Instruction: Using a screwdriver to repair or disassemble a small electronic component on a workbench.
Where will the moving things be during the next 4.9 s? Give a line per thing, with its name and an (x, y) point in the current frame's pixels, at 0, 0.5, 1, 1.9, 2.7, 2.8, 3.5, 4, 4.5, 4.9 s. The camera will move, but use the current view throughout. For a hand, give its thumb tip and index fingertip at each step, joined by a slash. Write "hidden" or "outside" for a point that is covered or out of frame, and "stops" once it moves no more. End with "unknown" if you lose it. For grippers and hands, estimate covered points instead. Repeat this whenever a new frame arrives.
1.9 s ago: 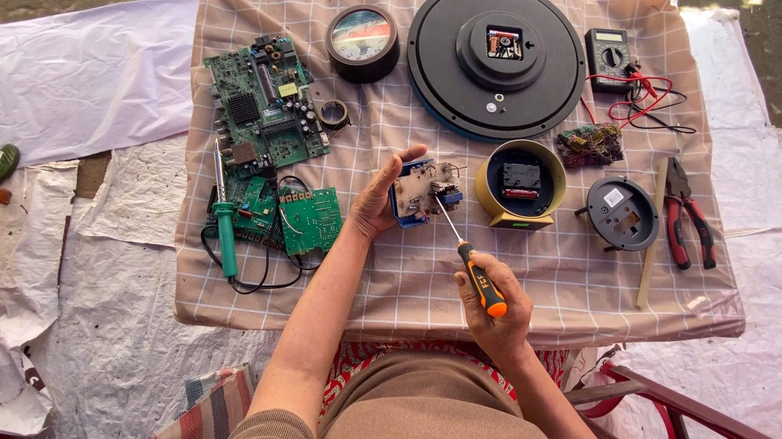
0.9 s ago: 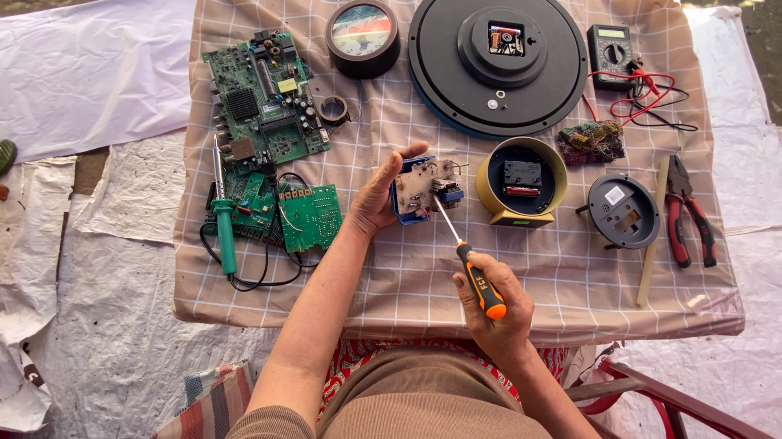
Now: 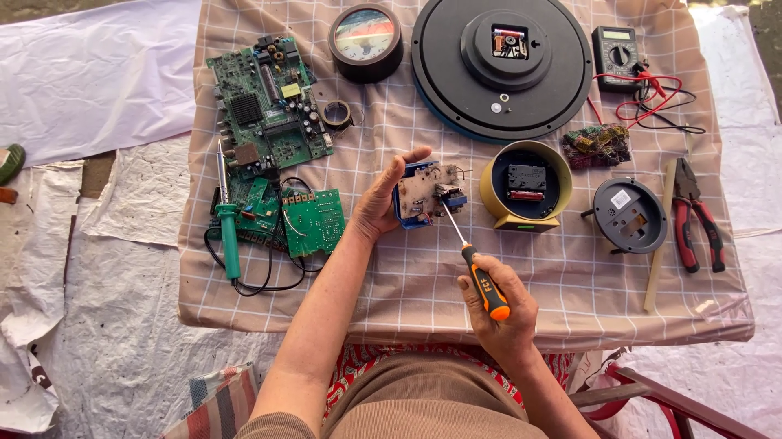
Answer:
orange and black screwdriver: (470, 255) (466, 263) (472, 256) (467, 254) (463, 252) (463, 259) (499, 253) stops
right hand: (463, 284)/(478, 261) (458, 291)/(473, 268) (465, 282)/(480, 261) (458, 279)/(471, 260) (453, 280)/(464, 262) (459, 289)/(472, 264) (496, 280)/(511, 259) stops

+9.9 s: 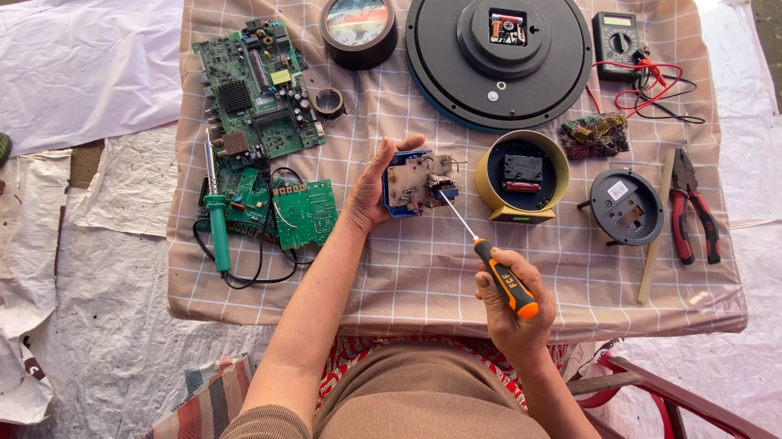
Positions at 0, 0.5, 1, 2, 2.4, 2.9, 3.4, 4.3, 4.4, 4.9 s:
orange and black screwdriver: (484, 250) (492, 245) (505, 244) (501, 240) (504, 240) (510, 240) (501, 239) (511, 238) (499, 241) (509, 237)
right hand: (481, 280)/(495, 258) (487, 275)/(503, 252) (502, 270)/(518, 250) (500, 264)/(516, 244) (503, 263)/(520, 243) (508, 263)/(526, 243) (500, 262)/(516, 243) (512, 260)/(526, 241) (497, 264)/(514, 244) (508, 258)/(524, 239)

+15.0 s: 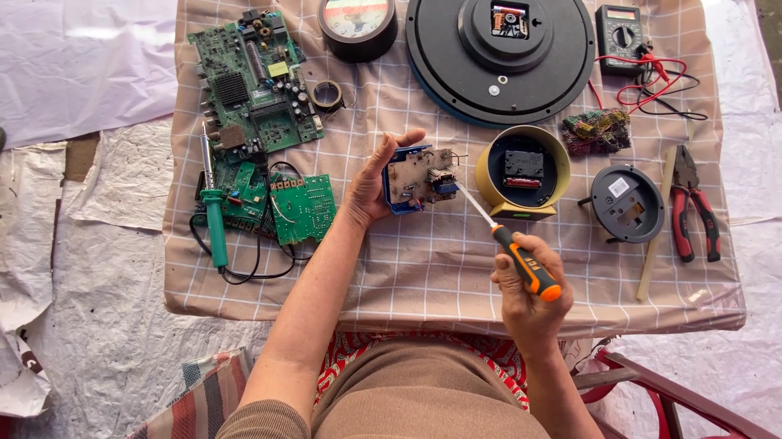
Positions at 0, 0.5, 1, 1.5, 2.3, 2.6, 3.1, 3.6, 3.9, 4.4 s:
right hand: (501, 258)/(518, 238) (503, 258)/(520, 238) (506, 255)/(525, 235) (496, 261)/(515, 240) (498, 259)/(516, 239) (495, 260)/(513, 240) (509, 256)/(527, 236) (496, 261)/(514, 241) (497, 260)/(516, 240) (514, 263)/(532, 246)

